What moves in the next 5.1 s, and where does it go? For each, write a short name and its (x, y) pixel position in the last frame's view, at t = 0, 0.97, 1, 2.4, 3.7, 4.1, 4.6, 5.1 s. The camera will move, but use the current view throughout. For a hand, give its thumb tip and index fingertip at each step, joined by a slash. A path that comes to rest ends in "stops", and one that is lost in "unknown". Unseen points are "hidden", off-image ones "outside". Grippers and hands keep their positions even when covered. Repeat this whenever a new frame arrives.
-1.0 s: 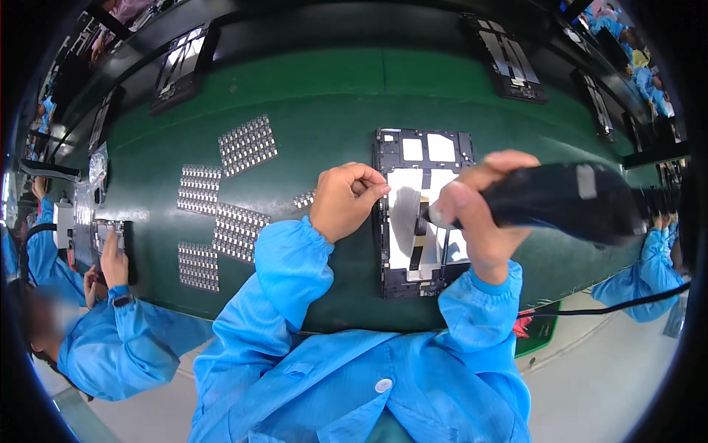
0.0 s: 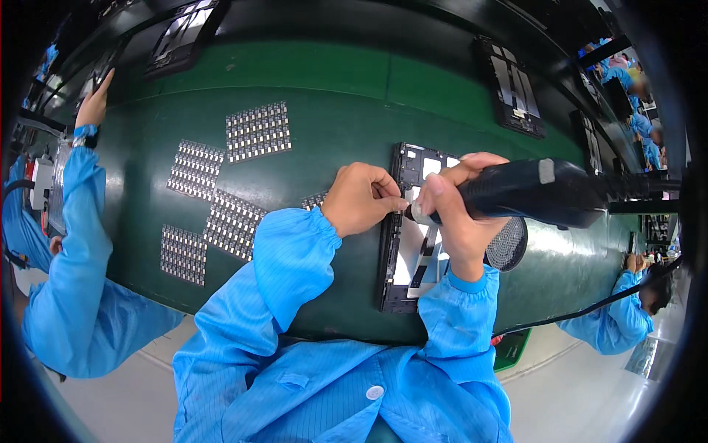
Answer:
black electric screwdriver: (520, 193) (498, 201) (506, 201) (569, 233) (547, 212) (527, 187) (523, 185) (509, 188)
narrow strip of small metal brackets: (315, 200) (330, 197) (332, 196) (329, 204) (345, 213) (342, 210) (343, 212) (344, 205)
left hand: (402, 205)/(394, 201) (307, 194)/(300, 180) (302, 202)/(294, 188) (311, 214)/(306, 209) (349, 199)/(346, 192) (352, 205)/(350, 200) (341, 200)/(351, 193) (336, 197)/(347, 182)
right hand: (430, 179)/(466, 154) (400, 194)/(437, 165) (403, 193)/(440, 161) (529, 215)/(545, 212) (479, 183)/(512, 169) (450, 170)/(480, 152) (444, 169)/(475, 153) (418, 178)/(451, 156)

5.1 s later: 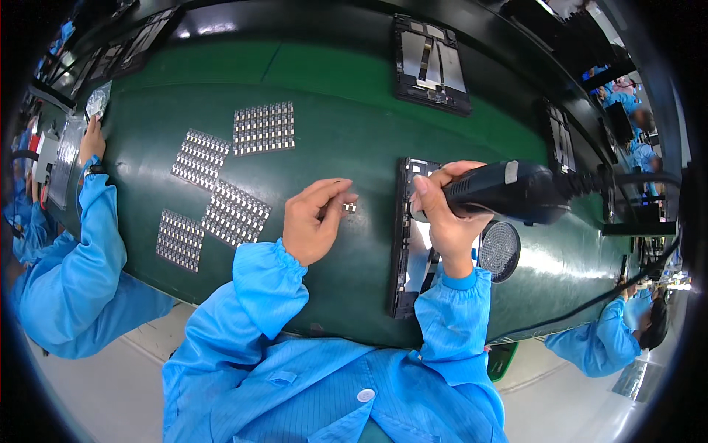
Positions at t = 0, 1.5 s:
black electric screwdriver: (500, 192) (460, 220)
black tablet assembly with silver panel: (431, 239) (496, 96)
left hand: (339, 198)/(350, 184) (454, 118)/(460, 107)
right hand: (419, 180)/(449, 162) (467, 247)/(444, 219)

